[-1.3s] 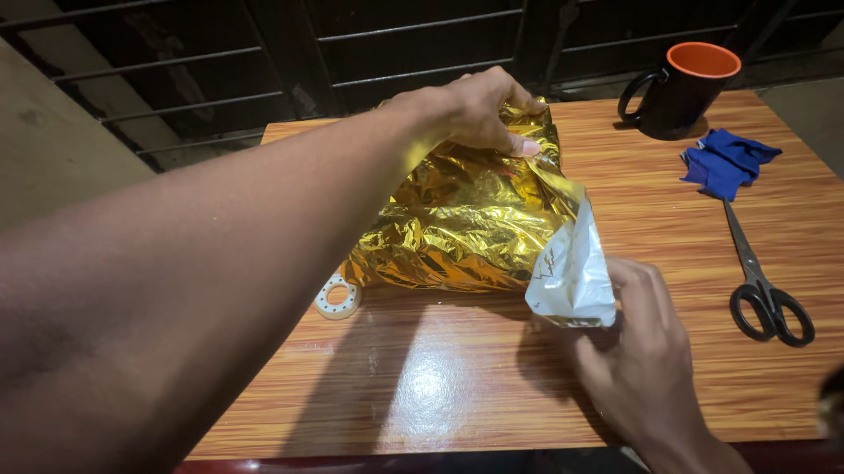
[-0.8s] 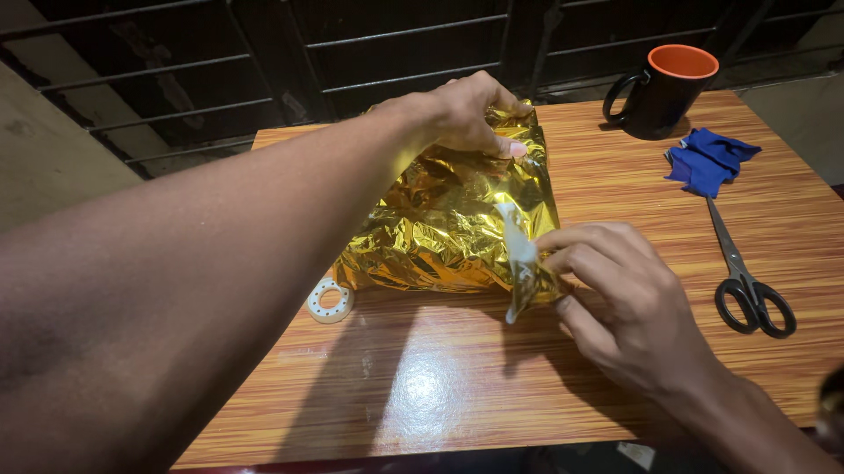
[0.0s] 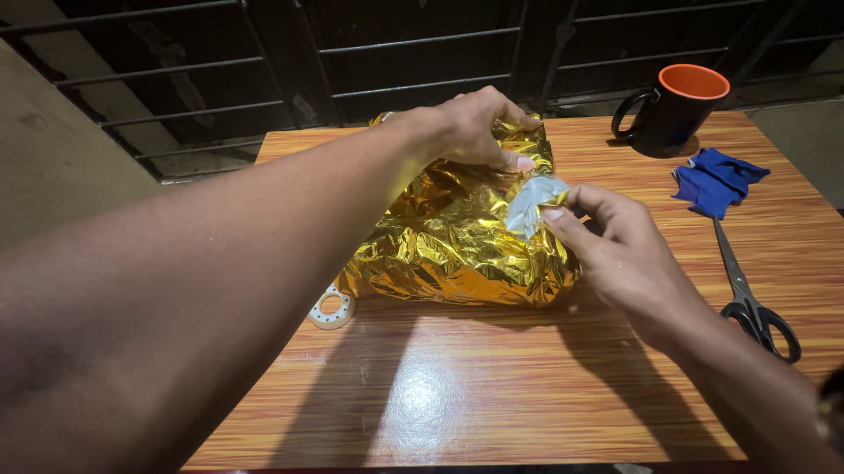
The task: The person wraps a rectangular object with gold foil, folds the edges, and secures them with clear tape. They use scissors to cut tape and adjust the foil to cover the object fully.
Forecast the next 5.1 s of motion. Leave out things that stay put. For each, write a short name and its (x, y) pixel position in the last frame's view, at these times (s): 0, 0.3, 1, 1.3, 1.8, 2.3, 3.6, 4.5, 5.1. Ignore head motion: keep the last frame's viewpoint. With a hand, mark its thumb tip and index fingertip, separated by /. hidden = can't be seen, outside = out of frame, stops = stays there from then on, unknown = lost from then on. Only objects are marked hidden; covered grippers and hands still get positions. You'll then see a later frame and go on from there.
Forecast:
gold foil-wrapped box: (459, 217) (459, 218) (454, 205) (447, 198) (444, 195) (437, 177) (455, 184) stops
left hand: (528, 176)/(536, 122) (530, 178)/(535, 123) (535, 142)/(543, 97) (583, 241)/(533, 165) (555, 230)/(509, 167) (521, 234)/(504, 163) (546, 195)/(505, 144) (557, 186)/(548, 142) (554, 185)/(553, 121)
right hand: (554, 215)/(542, 229) (544, 190)/(538, 202) (522, 190)/(522, 178) (530, 185)/(518, 167) (516, 183)/(501, 166) (524, 183)/(536, 90) (587, 178)/(567, 155) (564, 178)/(562, 181) (565, 167)/(567, 130)

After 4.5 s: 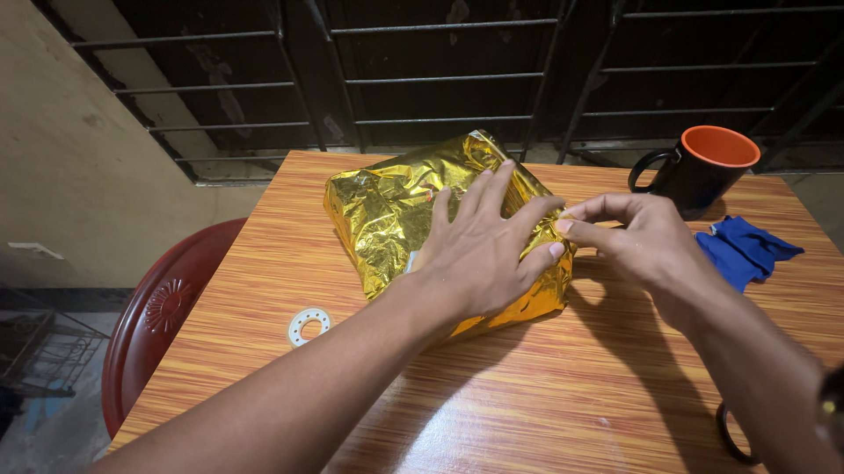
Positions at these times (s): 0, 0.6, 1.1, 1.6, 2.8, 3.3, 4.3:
left hand: (558, 245)/(554, 196) (555, 243)/(561, 176) (562, 246)/(563, 167) (562, 244)/(547, 219) (566, 225)/(556, 185) (564, 227)/(564, 207) (555, 232)/(566, 209)
right hand: (569, 232)/(568, 234) (571, 221)/(578, 183) (583, 229)/(575, 221) (575, 231)/(565, 221) (564, 225)/(558, 202) (557, 221)/(533, 180) (551, 212)/(527, 181)

